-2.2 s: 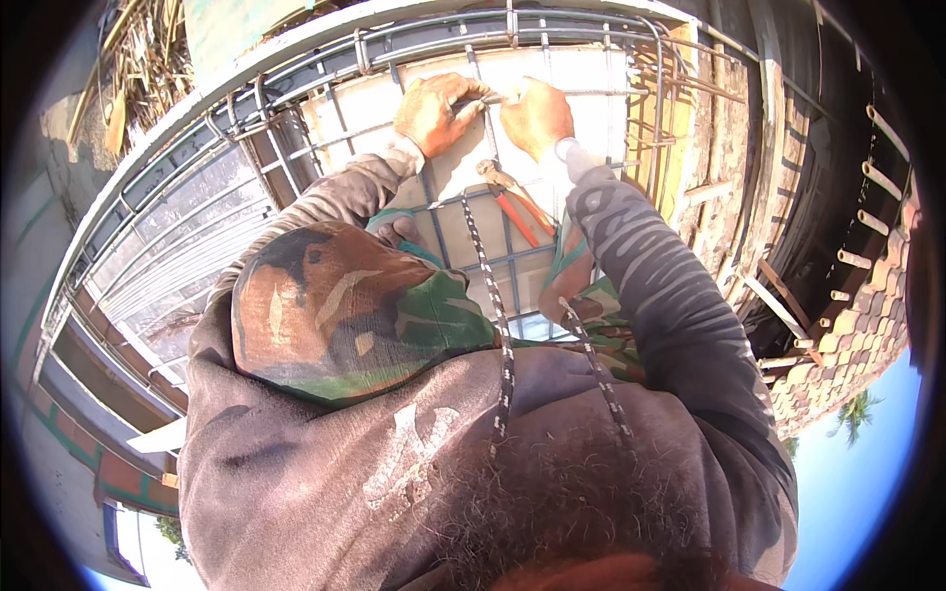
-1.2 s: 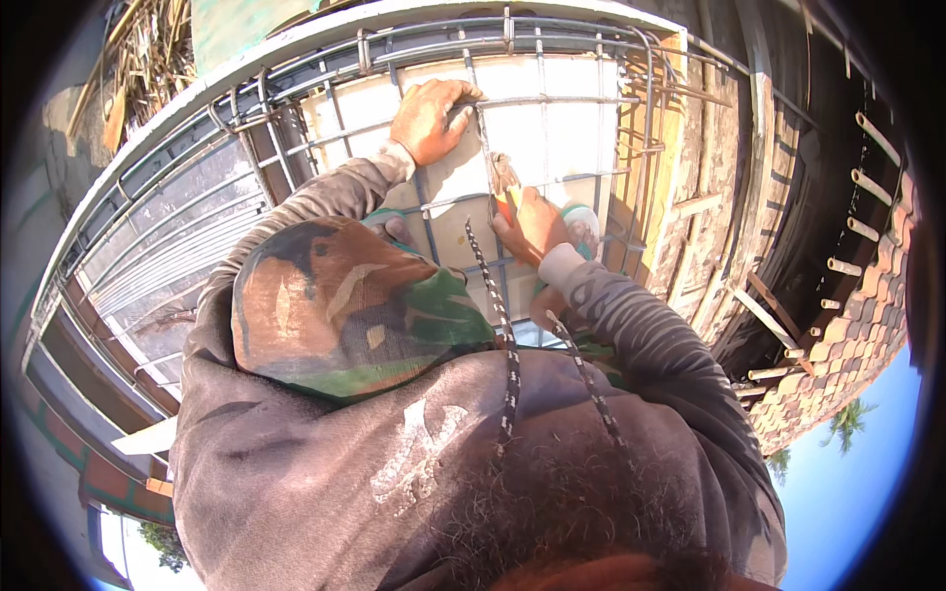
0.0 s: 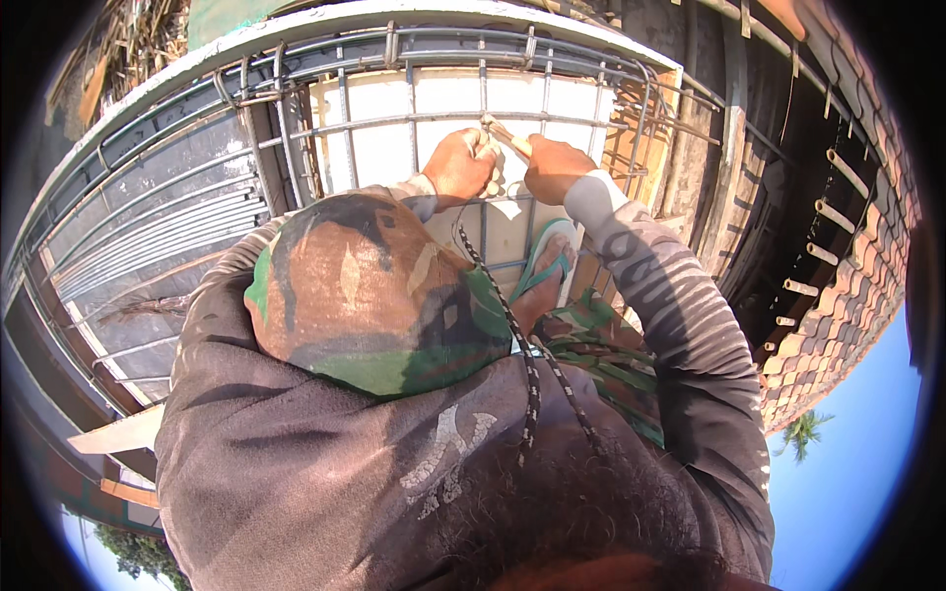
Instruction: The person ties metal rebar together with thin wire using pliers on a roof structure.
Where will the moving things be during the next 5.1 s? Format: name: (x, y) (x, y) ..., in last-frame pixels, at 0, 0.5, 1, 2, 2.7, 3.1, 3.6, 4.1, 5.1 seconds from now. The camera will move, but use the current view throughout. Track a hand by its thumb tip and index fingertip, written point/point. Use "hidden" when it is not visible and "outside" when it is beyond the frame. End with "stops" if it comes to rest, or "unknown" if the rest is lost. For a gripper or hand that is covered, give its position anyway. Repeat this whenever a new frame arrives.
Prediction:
pliers with orange and yellow handles: (520, 148) (502, 183) (512, 186) (514, 194) (519, 169) (512, 197) (493, 177) (528, 165) (522, 167)
length of thin tie wire: (485, 133) hidden hidden hidden hidden hidden (470, 227) (447, 197) (407, 145)
left hand: (500, 148)/(498, 159) (501, 135)/(510, 149) (504, 138)/(511, 151) (514, 136)/(524, 150) (522, 144)/(528, 152) (520, 154)/(522, 166) (485, 151)/(491, 165) (431, 121)/(420, 118) (406, 80)/(367, 85)
right hand: (538, 168)/(539, 159) (488, 195)/(502, 190) (507, 190)/(498, 198) (501, 204)/(504, 221) (528, 206)/(536, 191) (500, 230)/(499, 241) (481, 182)/(480, 185) (503, 164)/(492, 171) (404, 169)/(406, 172)

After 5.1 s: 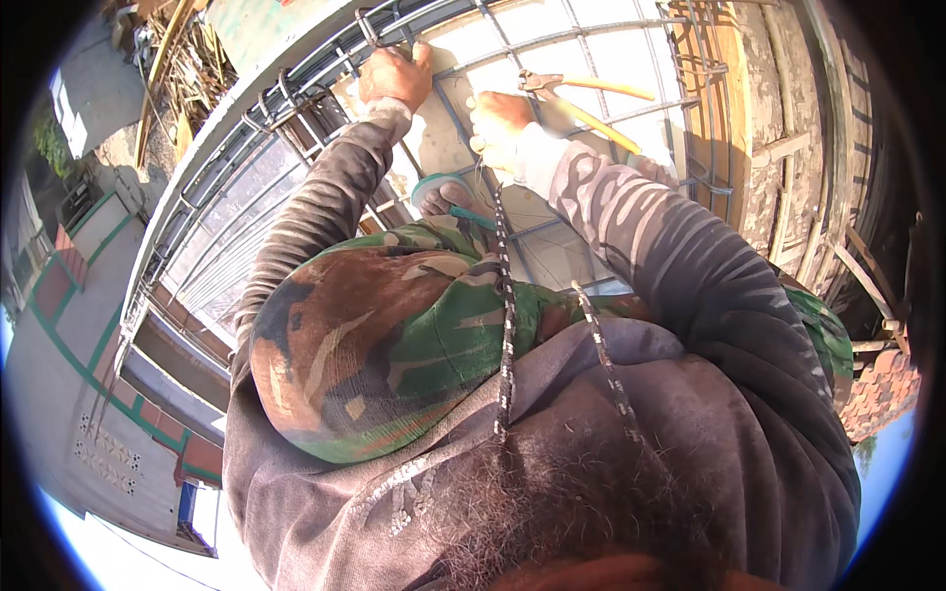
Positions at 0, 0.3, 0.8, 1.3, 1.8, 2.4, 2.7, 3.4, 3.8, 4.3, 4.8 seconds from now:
length of thin tie wire: (461, 106) (473, 85) hidden hidden hidden hidden (503, 169) (458, 84) stops
left hand: (427, 48)/(398, 66) (441, 54)/(417, 52) (438, 18)/(424, 19) (466, 18)/(452, 11) (462, 23)/(420, 26) (444, 29)/(425, 12) (402, 85)/(386, 72) (422, 76)/(402, 78) (411, 78)/(398, 75) (418, 80)/(407, 75) (411, 76)/(406, 69)
right hand: (467, 130)/(470, 133) (480, 99)/(474, 103) (454, 112)/(456, 114) (452, 135)/(459, 134) (460, 148)/(467, 140) (441, 106)/(446, 110) (449, 87)/(451, 98) (453, 77)/(457, 88) (460, 92)/(461, 99) (470, 94)/(464, 95) (471, 79)/(472, 79)

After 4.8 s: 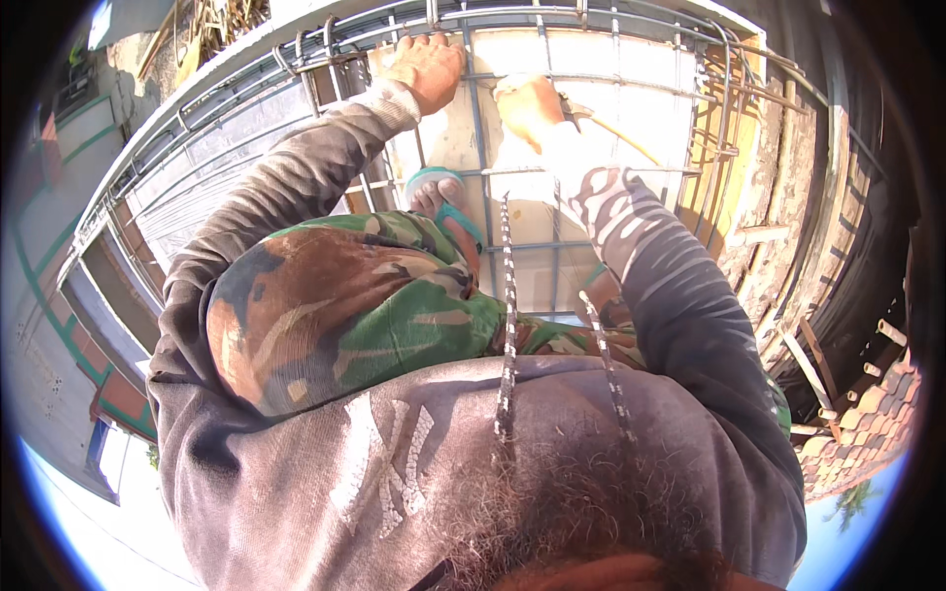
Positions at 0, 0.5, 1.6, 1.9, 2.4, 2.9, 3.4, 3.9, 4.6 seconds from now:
pliers with orange and yellow handles: (599, 126) (599, 126) (599, 126) (599, 126) (599, 126) (599, 126) hidden hidden (584, 142)
length of thin tie wire: (485, 86) (485, 84) (478, 84) (475, 80) (482, 84) (475, 84) (490, 73) (482, 84) (528, 130)
left hand: (446, 67)/(443, 60) (463, 72)/(465, 60) (464, 76)/(458, 72) (465, 67)/(455, 64) (470, 83)/(471, 75) (474, 91)/(477, 77) (478, 81)/(476, 69) (477, 81)/(473, 70) (510, 121)/(522, 120)
right hand: (500, 89)/(499, 90) (496, 89)/(492, 88) (496, 102)/(486, 93) (495, 91)/(485, 89) (503, 89)/(491, 94) (475, 87)/(481, 86) (503, 61)/(509, 61) (478, 99)/(477, 113) (594, 163)/(608, 125)

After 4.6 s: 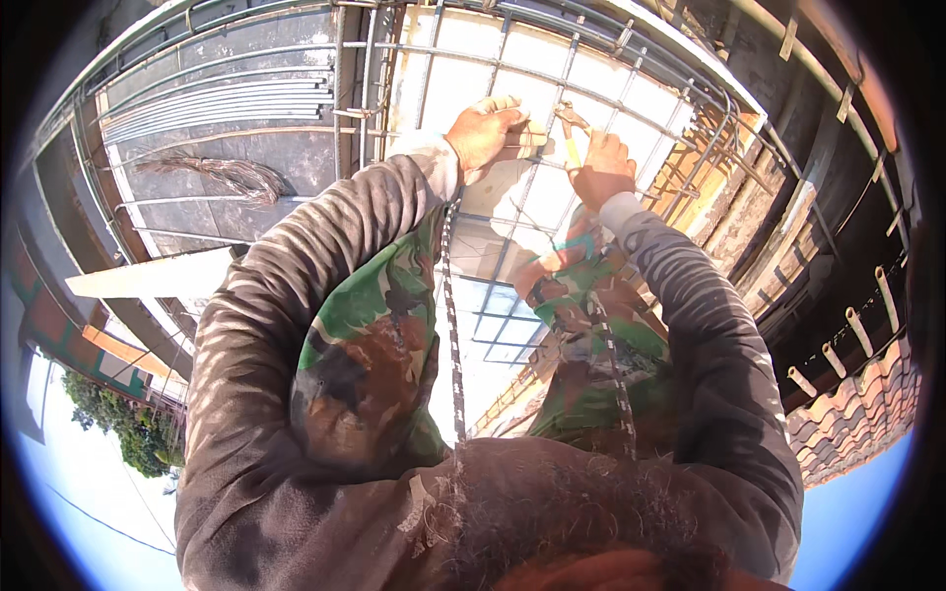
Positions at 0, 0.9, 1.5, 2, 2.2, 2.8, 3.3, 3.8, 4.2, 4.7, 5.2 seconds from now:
pliers with orange and yellow handles: (572, 143) (538, 101) (529, 88) (516, 110) (524, 93) (510, 113) (518, 85) (534, 100) (507, 112) (539, 85) (541, 167)
length of thin tie wire: (532, 121) (513, 153) (519, 149) (512, 164) (515, 160) hidden hidden hidden (496, 257) (499, 230) (501, 234)
left hand: (521, 110)/(528, 110) (503, 155)/(506, 137) (510, 151)/(514, 130) (529, 184)/(527, 162) (551, 203)/(536, 182) (562, 359)/(552, 317) (590, 271)/(594, 269) (584, 266)/(594, 270) (581, 264)/(586, 263) (585, 263)/(591, 269) (531, 246)/(519, 242)
right hand: (574, 162)/(596, 134) (546, 130)/(547, 130) (544, 117)/(552, 116) (502, 122)/(523, 135) (539, 116)/(570, 100) (503, 128)/(513, 147) (540, 121)/(551, 114) (548, 126)/(569, 122) (488, 112)/(499, 121) (555, 105)/(568, 96) (543, 194)/(549, 191)

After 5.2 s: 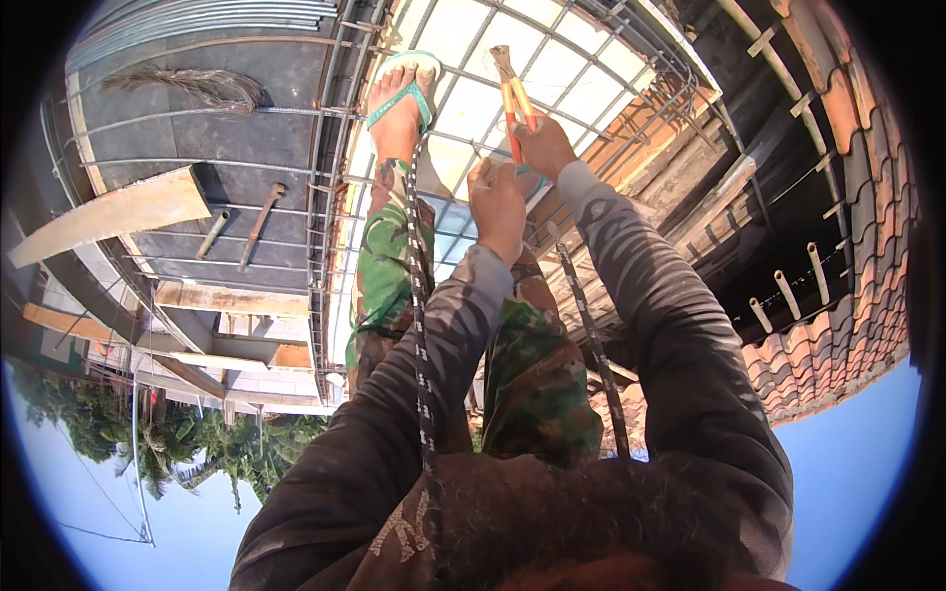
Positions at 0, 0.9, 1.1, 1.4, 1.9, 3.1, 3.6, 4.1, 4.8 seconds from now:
pliers with orange and yellow handles: (514, 100) (504, 125) stops
length of thin tie wire: (477, 152) hidden hidden hidden (651, 348) (714, 496) (748, 487) (646, 540) hidden
left hand: (508, 163)/(490, 162) (508, 184)/(505, 181) (490, 169)/(483, 164) (478, 160)/(488, 149) (568, 349)/(587, 275) unknown
right hand: (514, 123)/(517, 122) (536, 93)/(536, 79) (535, 123)/(528, 114) (613, 162)/(613, 146) (670, 392)/(672, 379) (705, 495)/(706, 489) (743, 491)/(729, 479) (668, 536)/(651, 527) (695, 516)/(689, 496)

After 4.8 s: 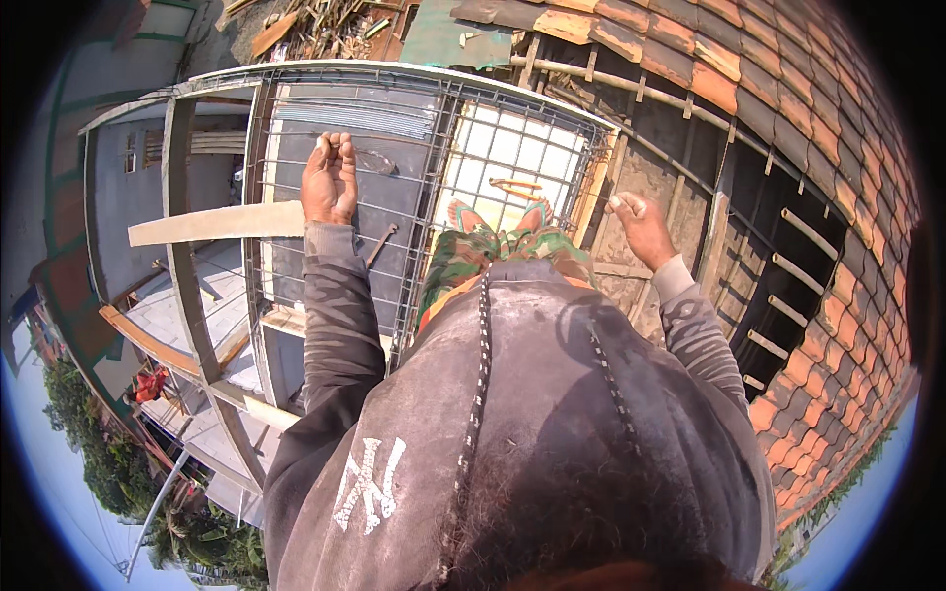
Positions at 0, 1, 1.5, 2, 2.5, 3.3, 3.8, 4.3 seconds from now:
length of thin tie wire: hidden (473, 147) (494, 134) (493, 121) (479, 130) (492, 126) (471, 114) (468, 108)
left hand: (319, 141)/(327, 137) (428, 135)/(435, 135) (452, 121)/(457, 121) (453, 110)/(455, 111) (457, 108)/(458, 109) (468, 143)/(457, 139) stops
right hand: (611, 205)/(606, 209) (510, 155)/(514, 169) (518, 128)/(523, 142) (494, 106)/(495, 110) (486, 115)/(486, 122) (497, 117)/(498, 121) (482, 118)/(474, 109) (470, 110)/(467, 106)

